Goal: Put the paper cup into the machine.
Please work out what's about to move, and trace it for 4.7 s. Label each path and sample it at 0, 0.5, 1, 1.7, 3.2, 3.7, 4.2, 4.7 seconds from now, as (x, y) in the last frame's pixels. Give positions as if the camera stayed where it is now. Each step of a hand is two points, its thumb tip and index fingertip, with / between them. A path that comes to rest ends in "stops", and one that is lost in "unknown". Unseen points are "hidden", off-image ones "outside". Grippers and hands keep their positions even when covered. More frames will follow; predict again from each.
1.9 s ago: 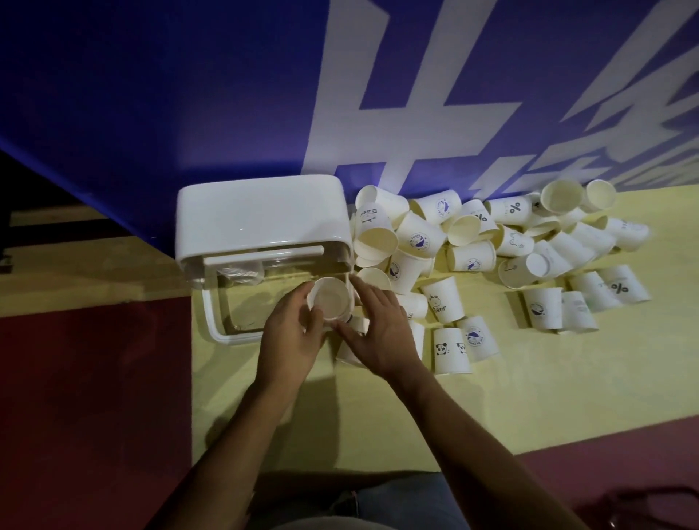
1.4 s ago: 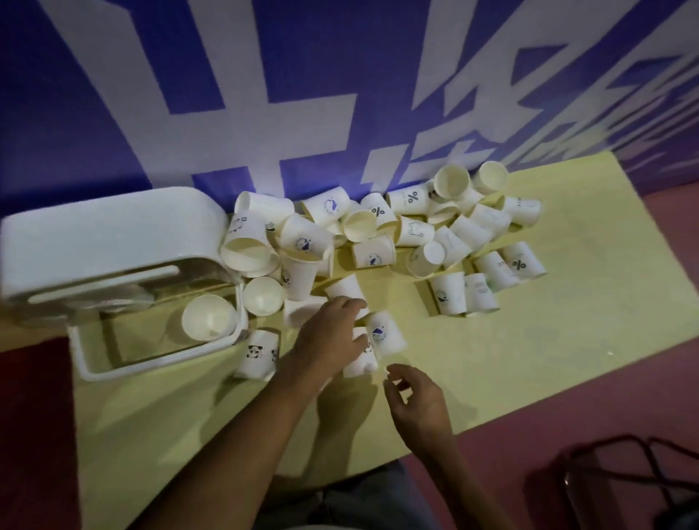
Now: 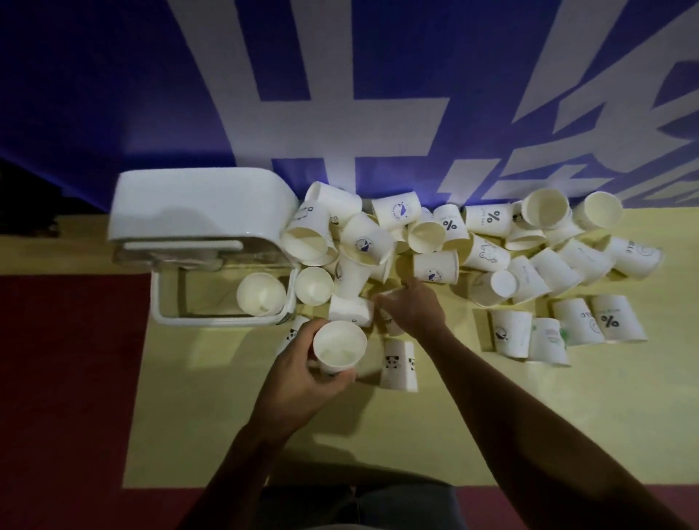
paper cup with blue logo: (340, 346) (237, 298) (244, 288) (255, 294) hidden hidden hidden hidden
paper cup with black lettering: (390, 315) (361, 313) (309, 325) (269, 296) (256, 292) stops
paper cup with panda print: (399, 365) (399, 365) (399, 365) (399, 365) (399, 365) (434, 351) (468, 338) (317, 329)
white paper cup: (351, 346) (351, 346) (351, 346) (351, 346) (351, 346) (351, 346) (351, 346) (339, 371)
left hand: (355, 372)/(336, 324) (256, 322)/(225, 272) (252, 305)/(232, 262) (266, 318)/(241, 266) (313, 370)/(329, 349) (433, 378)/(468, 381) (466, 361)/(467, 304) (337, 347)/(303, 299)
right hand: (371, 297)/(393, 286) (334, 328)/(375, 292) (278, 344)/(326, 304) (239, 322)/(277, 275) (345, 380)/(352, 362) (475, 450)/(478, 434) (437, 416)/(439, 395) (360, 373)/(325, 352)

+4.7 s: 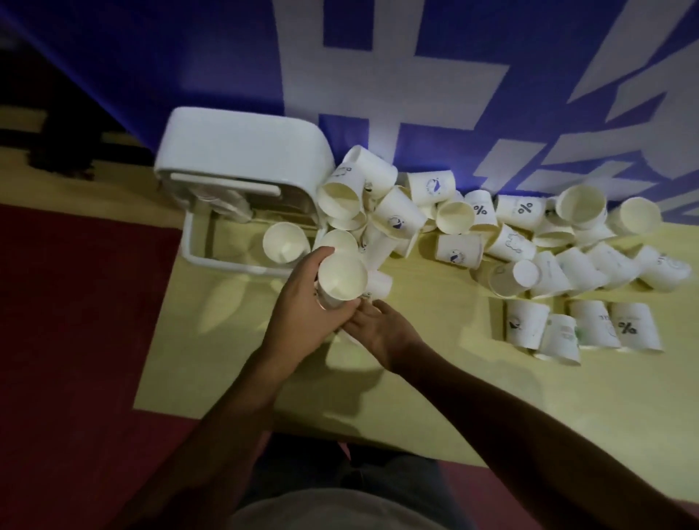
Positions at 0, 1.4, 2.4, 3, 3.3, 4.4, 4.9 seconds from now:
paper cup with panda print: (342, 278) (165, 253) (270, 234) (278, 241) stops
white paper cup: (349, 334) (282, 246) hidden hidden hidden hidden hidden
white paper cup: (378, 285) (378, 285) (378, 285) (378, 285) (359, 283) (438, 333) (383, 293)
paper cup with round logo: (377, 248) (377, 248) (377, 248) (377, 248) (377, 248) (383, 247) (316, 258)
left hand: (357, 300)/(331, 250) (193, 279)/(170, 233) (279, 256)/(267, 206) (290, 262)/(268, 214) (261, 288)/(238, 243) (388, 263)/(374, 224) (333, 280)/(308, 230)
right hand: (370, 338)/(339, 313) (250, 257)/(290, 225) (273, 247)/(289, 216) (298, 251)/(309, 228) (347, 298)/(360, 267) (421, 347)/(451, 316) (362, 308)/(397, 266)

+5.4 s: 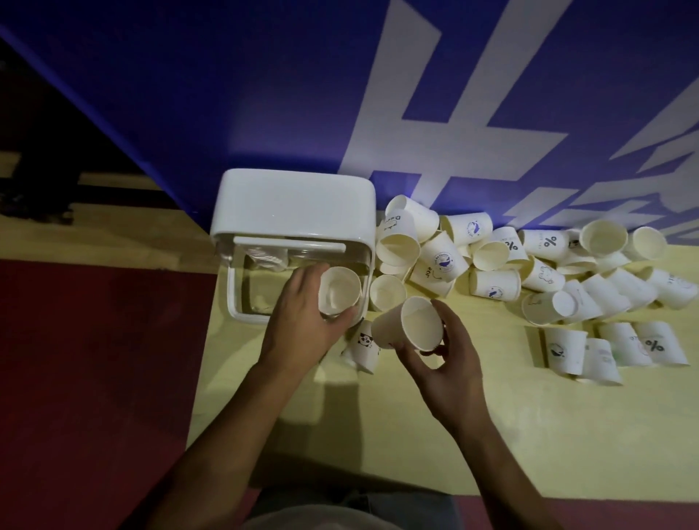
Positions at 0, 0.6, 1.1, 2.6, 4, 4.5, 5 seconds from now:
white paper cup: (408, 325) (360, 293) (343, 293) (334, 291) hidden hidden hidden
white paper cup: (388, 293) (388, 293) (388, 293) (446, 334) (333, 290) (335, 291) hidden
paper cup with panda print: (364, 346) (364, 346) (364, 346) (363, 347) (274, 343) (296, 314) (338, 290)
left hand: (354, 307)/(328, 265) (342, 319)/(316, 263) (320, 284)/(327, 266) (383, 377)/(342, 352) (294, 368)/(262, 313) (321, 338)/(286, 285) (354, 312)/(322, 265)
right hand: (397, 345)/(431, 302) (350, 313)/(387, 269) (325, 309)/(353, 265) (433, 341)/(461, 314) (316, 304)/(350, 267) (358, 290)/(360, 274) (356, 294)/(358, 270)

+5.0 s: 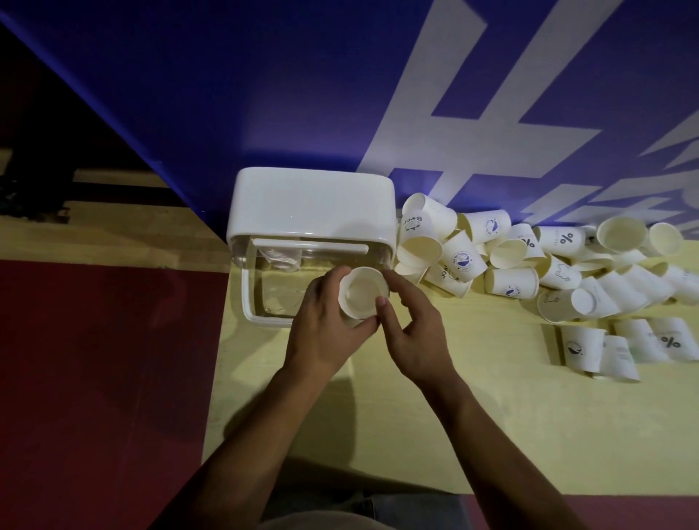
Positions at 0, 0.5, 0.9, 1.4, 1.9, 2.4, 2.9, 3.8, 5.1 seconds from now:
paper cup with panda print: (363, 293) (363, 289) (363, 291) (360, 256) hidden hidden hidden hidden hidden
paper cup with bear drawing: (418, 238) (418, 238) (418, 238) (418, 238) (418, 238) (418, 238) (434, 243) (541, 332) (281, 289)
paper cup with faint drawing: (566, 304) (566, 304) (566, 304) (566, 304) (566, 304) (566, 304) (566, 304) hidden (391, 322)
left hand: (381, 315)/(346, 267) (380, 309)/(348, 267) (372, 331)/(345, 283) (349, 302)/(348, 268) (345, 295)/(343, 262) (446, 302)/(425, 269) (423, 270)/(424, 229) (554, 354)/(527, 309) (299, 306)/(275, 267)
right hand: (382, 297)/(383, 272) (381, 294)/(379, 267) (378, 309)/(374, 296) (362, 267)/(361, 258) (363, 291)/(365, 271) (477, 370)/(467, 360) (566, 392)/(556, 384) (557, 309)/(556, 275) (369, 347)/(390, 313)

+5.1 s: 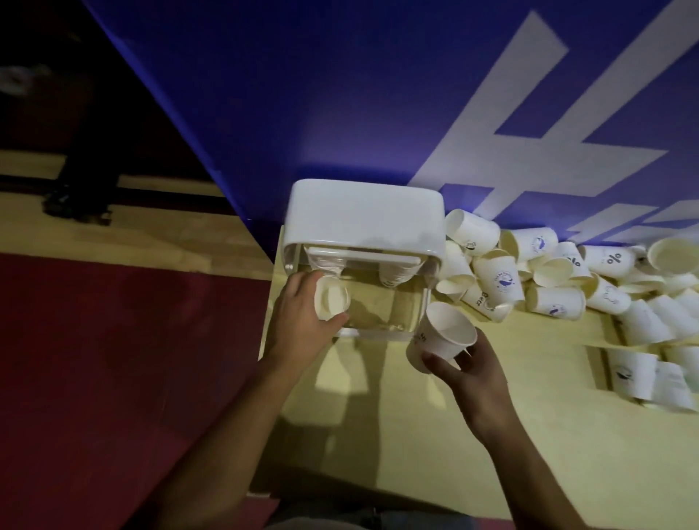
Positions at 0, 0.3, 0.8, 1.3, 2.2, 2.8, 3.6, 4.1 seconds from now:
paper cup with faint drawing: (441, 335) (409, 318) (330, 293) (324, 301) stops
paper cup with blue logo: (499, 278) (499, 278) (499, 278) (499, 278) (515, 297) (526, 312) (497, 334) (384, 324)
paper cup with blue logo: (555, 302) (555, 302) (555, 302) (555, 302) (555, 302) (555, 302) (572, 316) (464, 319)
left hand: (347, 315)/(324, 276) (344, 320)/(326, 275) (294, 293)/(304, 289) (301, 306)/(314, 289) (535, 272)/(495, 280) (555, 333)/(526, 287) (517, 362)/(499, 314) (397, 354)/(376, 299)
right hand: (421, 359)/(441, 326) (387, 342)/(414, 304) (309, 317)/(334, 278) (327, 310)/(334, 277) (545, 408)/(538, 408) (587, 339)/(602, 302) (567, 335)/(596, 300) (464, 342)/(493, 299)

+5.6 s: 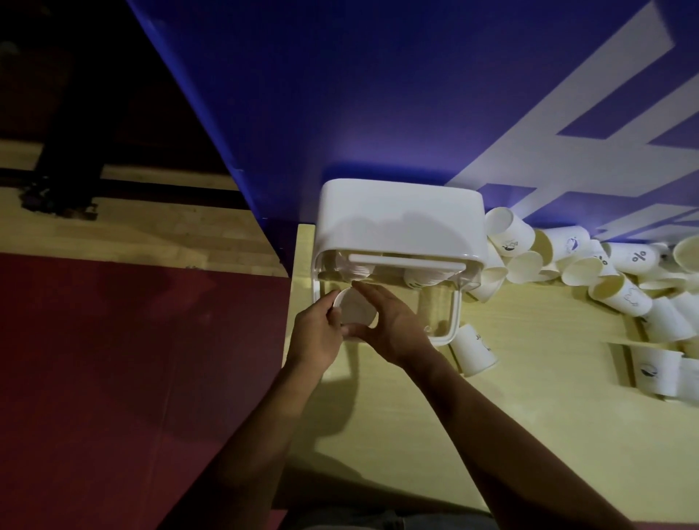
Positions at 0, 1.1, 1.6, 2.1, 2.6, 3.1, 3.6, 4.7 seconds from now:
paper cup with black lettering: (473, 350) hidden (546, 334) (572, 341) (527, 348) (414, 349) (327, 357) (352, 308)
paper cup with round logo: (655, 370) (655, 370) (655, 370) (630, 371) (636, 347) (507, 337) (372, 307) hidden
left hand: (334, 307)/(342, 287) (481, 353)/(501, 342) (615, 367)/(588, 320) (665, 372)/(620, 327) (608, 380)/(583, 333) (472, 380)/(443, 333) (356, 386)/(329, 343) (372, 329)/(347, 282)
right hand: (339, 329)/(358, 280) (550, 404)/(540, 401) (673, 380)/(681, 379) (636, 351)/(653, 352) (645, 361)/(672, 326) (506, 365)/(528, 317) (358, 339)/(383, 283) (368, 320)/(374, 289)

